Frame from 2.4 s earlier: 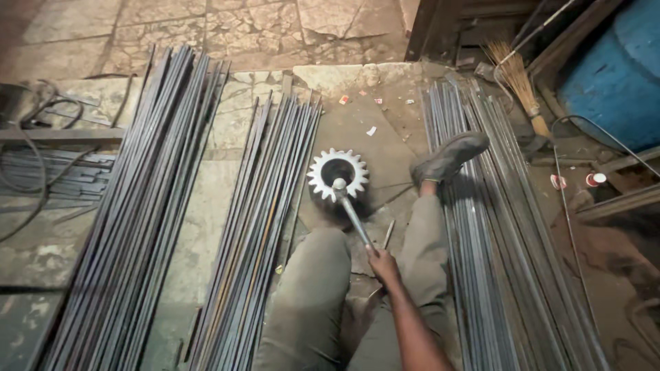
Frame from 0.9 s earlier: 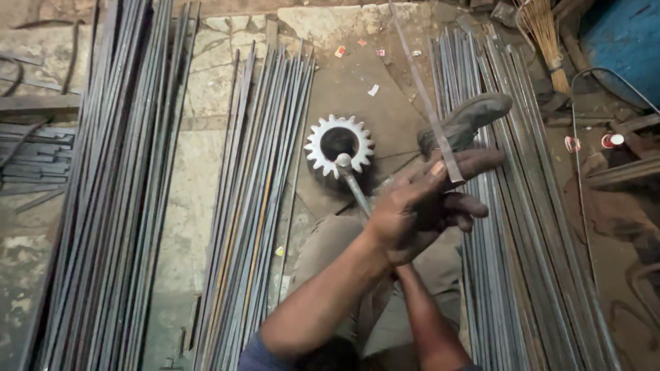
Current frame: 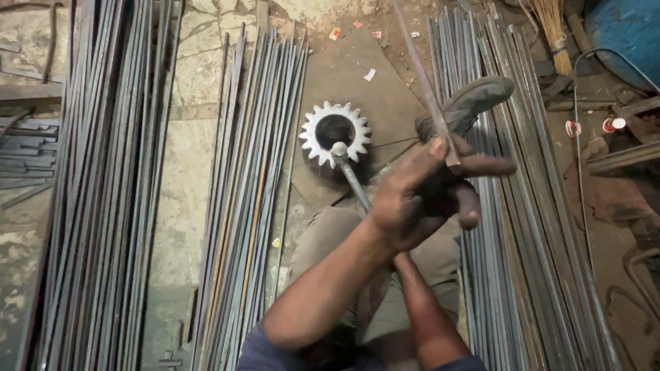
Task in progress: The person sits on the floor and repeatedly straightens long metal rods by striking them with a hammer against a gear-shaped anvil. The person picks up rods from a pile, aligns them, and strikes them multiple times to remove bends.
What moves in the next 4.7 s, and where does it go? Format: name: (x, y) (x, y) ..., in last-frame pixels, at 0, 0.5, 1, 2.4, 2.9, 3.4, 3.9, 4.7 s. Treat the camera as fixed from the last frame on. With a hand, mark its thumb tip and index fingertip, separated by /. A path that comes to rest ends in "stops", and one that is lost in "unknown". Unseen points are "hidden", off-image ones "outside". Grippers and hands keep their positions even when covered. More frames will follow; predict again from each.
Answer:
long thin metal rod: (423, 80) (421, 71) (350, 94) (327, 101) (340, 100) (400, 51) (407, 46) (317, 108)
left hand: (429, 138)/(452, 161) (435, 139)/(456, 165) (329, 201)/(337, 205) (293, 209)/(290, 209) (314, 199)/(328, 209) (401, 97)/(435, 113) (416, 89)/(437, 118) (286, 211)/(286, 218)

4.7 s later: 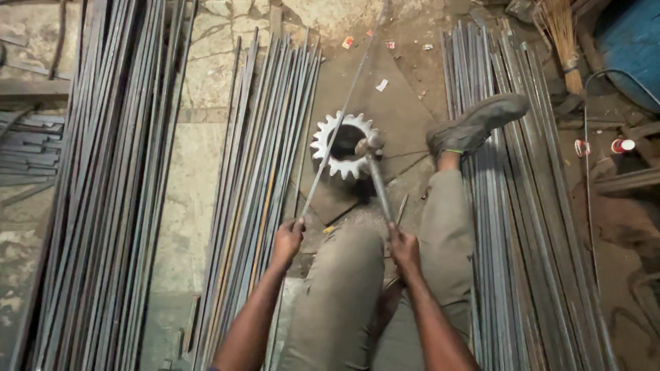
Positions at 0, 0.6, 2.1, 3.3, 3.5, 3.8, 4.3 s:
metal-handled hammer: (378, 185) (361, 158) (368, 169) (378, 196) (378, 193) (378, 196) (399, 165)
long thin metal rod: (340, 118) (348, 121) (418, 103) (364, 108) (350, 138) (358, 133) (342, 132)
left hand: (303, 221)/(303, 229) (299, 234)/(295, 234) (407, 145)/(432, 175) (324, 222)/(322, 230) (290, 285)/(290, 295) (304, 260)/(301, 267) (286, 248)/(289, 253)
right hand: (392, 226)/(391, 244) (378, 187)/(383, 202) (397, 226)/(399, 236) (396, 222)/(396, 237) (397, 219)/(398, 235) (397, 221)/(397, 242) (407, 208)/(405, 225)

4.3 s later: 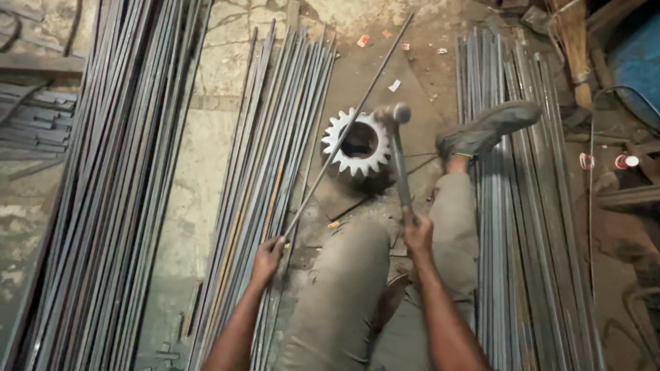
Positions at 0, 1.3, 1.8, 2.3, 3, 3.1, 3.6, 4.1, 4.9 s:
metal-handled hammer: (400, 165) (372, 194) (376, 196) (382, 216) (373, 193) (373, 192) (373, 189) (374, 191) (380, 191)
long thin metal rod: (345, 129) (327, 167) (368, 109) (432, 96) (510, 82) (512, 83) (502, 72) (500, 71) (359, 110)
left hand: (283, 239)/(285, 245) (272, 286)/(271, 280) (307, 234)/(306, 235) (407, 174)/(422, 171) (505, 134)/(536, 148) (508, 134)/(544, 142) (497, 121)/(522, 141) (497, 116)/(525, 142) (314, 201)/(314, 211)
right hand: (405, 208)/(402, 224) (387, 225)/(394, 241) (388, 229)/(388, 242) (384, 233)/(382, 249) (377, 239)/(382, 243) (377, 239)/(383, 244) (378, 240)/(384, 248) (378, 240)/(384, 249) (389, 224)/(385, 243)

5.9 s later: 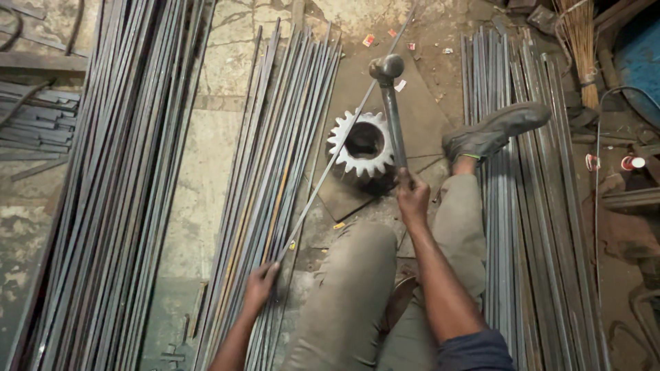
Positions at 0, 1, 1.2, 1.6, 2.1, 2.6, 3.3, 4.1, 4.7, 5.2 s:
metal-handled hammer: (394, 124) (386, 232) (386, 238) (390, 248) (396, 263) stops
long thin metal rod: (342, 139) (342, 138) (352, 160) (457, 220) (563, 292) (530, 253) (423, 152) (523, 209) (500, 252) hidden
left hand: (277, 263)/(278, 264) (276, 261)/(277, 271) (309, 270)/(304, 257) (442, 304)/(461, 304) (564, 337)/(572, 363) (515, 309)/(538, 325) (416, 318)/(407, 315) (415, 312)/(407, 314) (424, 295)/(417, 300) (292, 233)/(293, 244)
right hand: (402, 171)/(397, 184) (396, 259)/(402, 254) (400, 258)/(402, 249) (400, 261)/(404, 251) (419, 269)/(419, 252) (447, 238)/(435, 231) (433, 203)/(422, 209) (503, 330)/(504, 326) (488, 365)/(495, 363) (514, 312)/(520, 305)

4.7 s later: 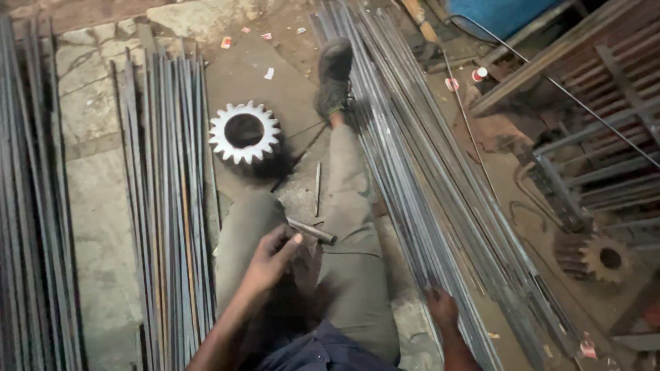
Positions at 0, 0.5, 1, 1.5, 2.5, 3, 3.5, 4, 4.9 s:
metal-handled hammer: (307, 230) (307, 230) (293, 247) (271, 240) (285, 241) (295, 233) (298, 222) (297, 196) (281, 192)
long thin metal rod: hidden hidden hidden (54, 264) (133, 189) (208, 113) (213, 141) (199, 135) (182, 19)
left hand: (300, 238)/(300, 246) (177, 241)/(186, 252) (77, 344)/(39, 356) (80, 358)/(57, 358) (159, 351)/(166, 351) (199, 224)/(198, 226) (199, 242)/(193, 244) (191, 221)/(197, 229) (204, 60)/(225, 66)
right hand: (423, 283)/(431, 280) (409, 225)/(415, 218) (314, 253)/(298, 234) (288, 237)/(282, 223) (295, 240)/(294, 227) (302, 236)/(300, 223) (307, 228)/(301, 213) (299, 214)/(299, 204) (297, 214)/(296, 212)

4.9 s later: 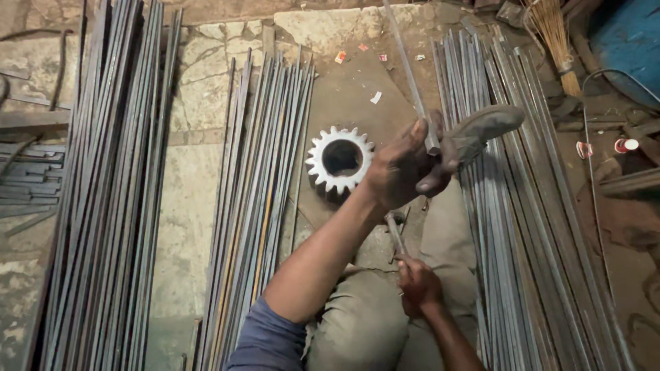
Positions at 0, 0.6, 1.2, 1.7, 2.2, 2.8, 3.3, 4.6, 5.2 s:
metal-handled hammer: (397, 239) (396, 243) (390, 244) (396, 217) (374, 175) (373, 171) (376, 204) (384, 223) (378, 209)
long thin metal rod: (408, 74) (398, 72) (341, 132) (348, 115) (353, 117) (351, 132) (353, 127) (414, 83) (326, 178)
left hand: (415, 123)/(437, 134) (408, 120)/(438, 137) (320, 238)/(324, 244) (327, 210)/(330, 221) (331, 198)/(332, 207) (326, 232)/(327, 242) (325, 239)/(329, 247) (407, 133)/(432, 144) (275, 349)/(277, 355)
right hand: (402, 263)/(398, 257) (397, 270)/(396, 261) (382, 273)/(374, 274) (397, 264)/(390, 268) (382, 212)/(384, 216) (386, 211)/(386, 212) (389, 237)/(391, 244) stops

